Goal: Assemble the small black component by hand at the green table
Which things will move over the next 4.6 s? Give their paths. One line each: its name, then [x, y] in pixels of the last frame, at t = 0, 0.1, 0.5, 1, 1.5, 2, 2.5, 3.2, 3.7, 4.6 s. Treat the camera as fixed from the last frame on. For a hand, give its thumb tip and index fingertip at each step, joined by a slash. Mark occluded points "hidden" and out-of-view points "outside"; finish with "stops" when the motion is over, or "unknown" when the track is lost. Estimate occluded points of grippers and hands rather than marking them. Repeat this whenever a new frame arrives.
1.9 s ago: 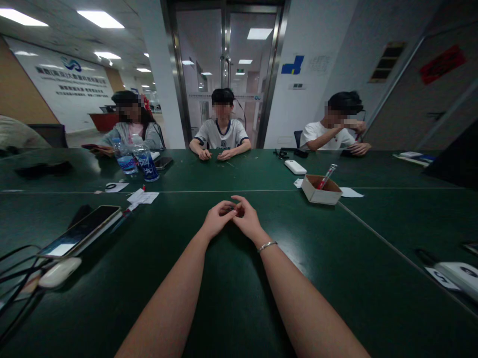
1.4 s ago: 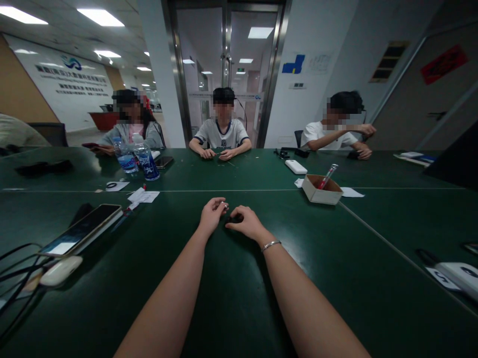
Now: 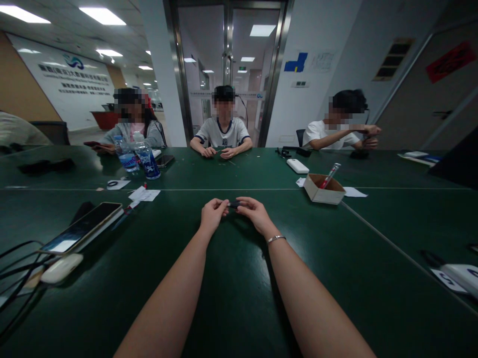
left hand: [229, 201]/[227, 205] [229, 200]/[227, 206] [228, 200]/[226, 208] [227, 199]/[225, 212] [229, 200]/[227, 208] [228, 203]/[228, 197] [225, 203]/[229, 200] [226, 200]/[225, 214] [222, 198]/[222, 215] [226, 201]/[227, 200]

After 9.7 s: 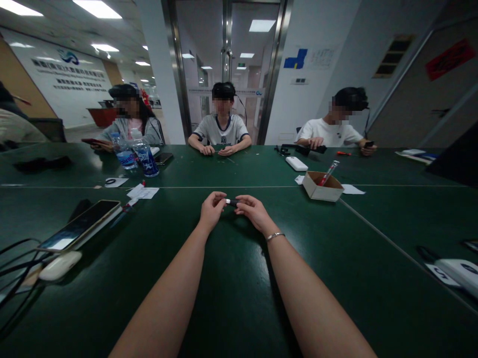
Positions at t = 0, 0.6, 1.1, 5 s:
small black component with silver tip: [232, 203] [228, 204] [228, 207] [237, 221]
left hand: [226, 200]/[226, 196] [235, 205]/[229, 205] [223, 197]/[225, 201] [244, 224]/[246, 222]
right hand: [237, 205]/[237, 198] [226, 214]/[228, 206] [223, 209]/[231, 206] unknown

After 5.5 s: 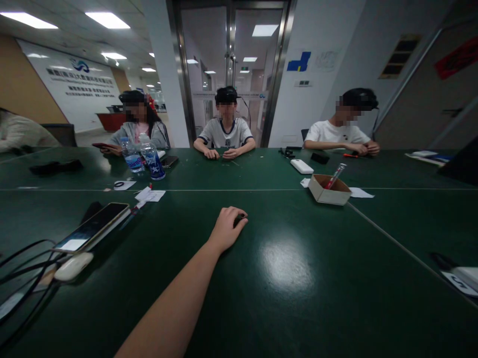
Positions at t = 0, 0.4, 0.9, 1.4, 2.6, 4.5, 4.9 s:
left hand: [246, 219]/[247, 217] [236, 212]/[240, 206] [232, 210]/[236, 202] [233, 210]/[234, 208] [232, 209]/[231, 213] unknown

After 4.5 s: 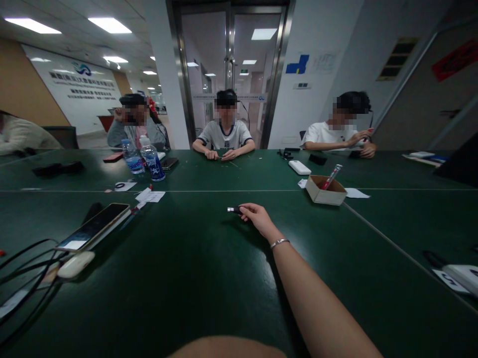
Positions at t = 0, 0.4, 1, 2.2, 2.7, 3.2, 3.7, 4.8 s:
right hand: [238, 209]/[238, 207] [238, 209]/[238, 208] [236, 213]/[235, 210] [236, 216]/[235, 209] [236, 216]/[235, 210] [235, 219]/[235, 211] [231, 221]/[233, 215] unknown

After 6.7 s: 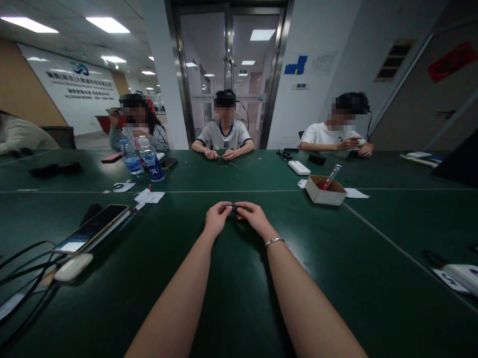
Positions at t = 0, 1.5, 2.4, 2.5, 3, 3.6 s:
left hand: [232, 208]/[233, 204] [228, 200]/[228, 215] [232, 205]/[231, 208] [231, 205]/[230, 211] [227, 200]/[226, 216] [231, 204]/[230, 206]

